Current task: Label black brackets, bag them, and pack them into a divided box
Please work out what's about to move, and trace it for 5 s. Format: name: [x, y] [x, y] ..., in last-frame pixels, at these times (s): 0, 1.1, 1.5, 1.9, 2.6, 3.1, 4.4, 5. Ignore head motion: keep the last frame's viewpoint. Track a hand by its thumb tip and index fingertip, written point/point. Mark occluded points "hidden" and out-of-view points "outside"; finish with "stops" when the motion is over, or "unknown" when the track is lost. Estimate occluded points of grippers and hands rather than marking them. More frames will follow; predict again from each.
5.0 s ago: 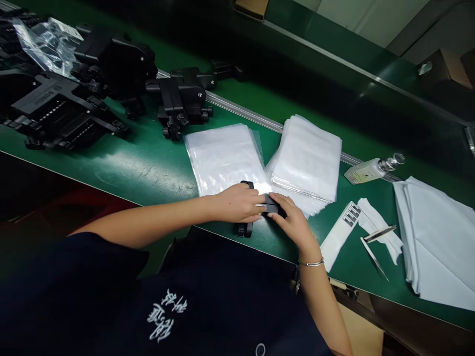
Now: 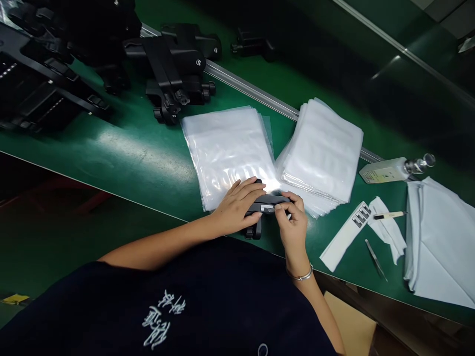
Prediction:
black bracket: [263, 205] [263, 203] [265, 205] [266, 206] [301, 211] [340, 229] [308, 236] [292, 246]
clear plastic bag: [229, 155] [229, 155] [229, 155] [229, 155] [229, 155] [237, 164] [257, 183] [257, 183]
small barcode label: [267, 209] [267, 207] [268, 208] [281, 213] [308, 221] [346, 242] [311, 248] [292, 255]
left hand: [257, 211]/[266, 194] [252, 218]/[263, 212] [255, 220]/[264, 217] [263, 220]/[270, 214] [249, 214]/[256, 192] [270, 228]/[280, 212] [301, 237]/[309, 194] [289, 248]/[303, 216]
right hand: [278, 205]/[274, 212] [278, 205]/[275, 213] [281, 216]/[284, 192] [281, 216]/[283, 193] [315, 238]/[324, 224] [344, 257]/[379, 262] [318, 269]/[331, 259] [284, 311]/[285, 257]

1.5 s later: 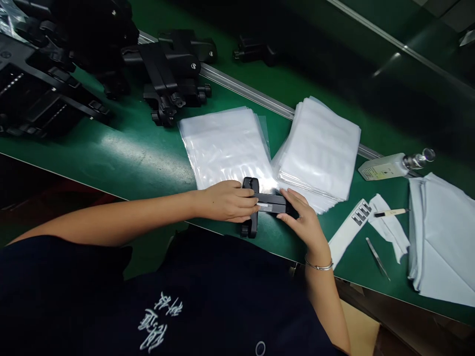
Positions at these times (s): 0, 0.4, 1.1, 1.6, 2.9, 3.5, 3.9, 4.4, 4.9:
black bracket: [261, 204] [263, 205] [297, 208] [335, 225] [303, 232] [287, 243] [285, 246] [287, 242] [285, 223]
clear plastic bag: [226, 151] [226, 151] [226, 151] [234, 164] [250, 180] stops
small barcode label: [264, 207] [277, 210] [304, 218] [341, 238] [306, 244] [287, 252] [285, 254] [288, 261] [291, 232]
left hand: [251, 218]/[260, 215] [260, 218]/[267, 213] [246, 213]/[253, 191] [268, 227]/[278, 210] [295, 234]/[304, 191] [284, 245]/[299, 213] [282, 245]/[298, 215] [286, 248]/[301, 211] [275, 209]/[278, 186]
right hand: [278, 215]/[281, 191] [277, 214]/[279, 191] [311, 236]/[319, 221] [341, 254]/[373, 258] [314, 266]/[326, 255] [279, 309]/[281, 254] [279, 308]/[279, 255] [296, 266]/[306, 244] [296, 245]/[309, 224]

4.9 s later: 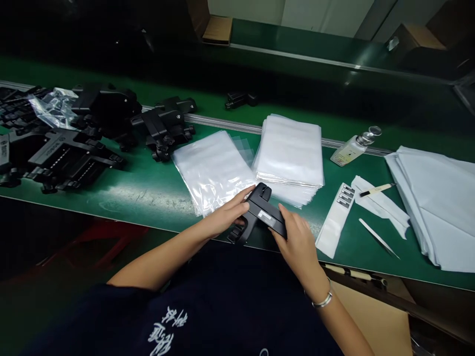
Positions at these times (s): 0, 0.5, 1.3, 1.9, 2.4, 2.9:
black bracket: [260, 211] [283, 206] [307, 210] [294, 239] [283, 262] [259, 218]
clear plastic bag: [215, 175] [218, 180] [227, 185] [219, 185] [215, 183] [208, 185]
small barcode label: [266, 218] [288, 217] hidden hidden hidden hidden
left hand: [246, 199]/[252, 184] [250, 236]/[259, 221] [236, 222]/[241, 219] [234, 211]/[237, 214] [238, 214]/[241, 212] [233, 223]/[242, 214]
right hand: [274, 229]/[278, 205] [303, 226]/[304, 214] [318, 220]/[314, 208] unknown

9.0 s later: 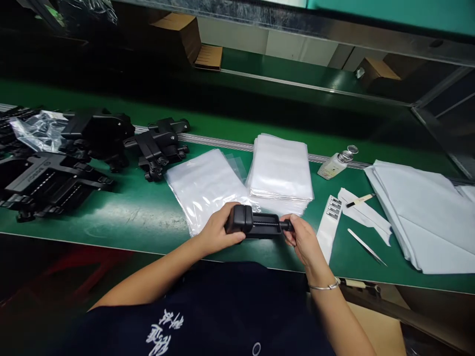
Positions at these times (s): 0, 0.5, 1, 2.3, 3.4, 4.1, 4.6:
black bracket: [256, 222] [261, 227] [246, 225] [243, 216] [241, 213] [228, 200] [257, 227]
left hand: [246, 235]/[243, 210] [249, 242]/[252, 205] [237, 230]/[240, 204] [223, 198]/[235, 198] [223, 201]/[231, 195] [205, 181]/[224, 187] [247, 215]/[251, 188]
right hand: [294, 213]/[279, 223] [293, 228]/[291, 216] [284, 235]/[278, 222] [272, 221]/[271, 216] [272, 218]/[269, 214] [241, 248]/[233, 234] [276, 218]/[263, 219]

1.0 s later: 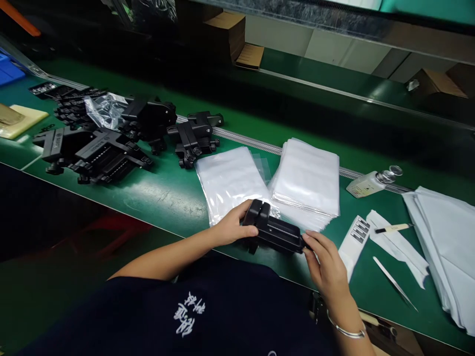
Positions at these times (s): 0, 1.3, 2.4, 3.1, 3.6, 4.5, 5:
black bracket: [271, 229] [269, 219] [267, 216] [255, 201] [281, 234] [267, 230] [251, 232]
left hand: [262, 233]/[265, 207] [252, 198]/[260, 199] [253, 201]/[257, 196] [234, 177]/[250, 187] [275, 221]/[280, 193] [246, 212]/[257, 225] [256, 202]/[264, 220]
right hand: [306, 249]/[304, 234] [296, 230]/[293, 225] [295, 227]/[291, 222] [261, 251]/[256, 236] [299, 228]/[284, 226] [299, 235]/[295, 234] [250, 247]/[263, 232]

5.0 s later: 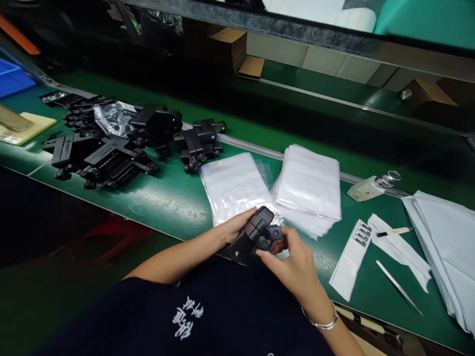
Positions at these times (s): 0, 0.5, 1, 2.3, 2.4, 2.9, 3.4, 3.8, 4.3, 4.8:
black bracket: [257, 235] [245, 216] [260, 219] [246, 213] [248, 216] [250, 218] [248, 217] [248, 217] [250, 220] [250, 222]
small barcode label: hidden hidden hidden hidden [366, 238] [257, 222] stops
left hand: [260, 206]/[268, 223] [240, 198]/[236, 188] [319, 238]/[320, 232] [241, 201]/[244, 190] [240, 205]/[246, 195] [246, 215]/[255, 206] [245, 214]/[255, 206] [244, 216]/[253, 205] [251, 232]/[256, 230] [235, 229]/[242, 227]
right hand: [257, 249]/[269, 235] [378, 249]/[371, 253] [370, 246]/[364, 252] [355, 244]/[385, 238] [356, 237]/[365, 231] [262, 217]/[264, 225] [261, 217]/[263, 225] [261, 218]/[261, 225] [272, 228]/[268, 212] [270, 228]/[265, 212]

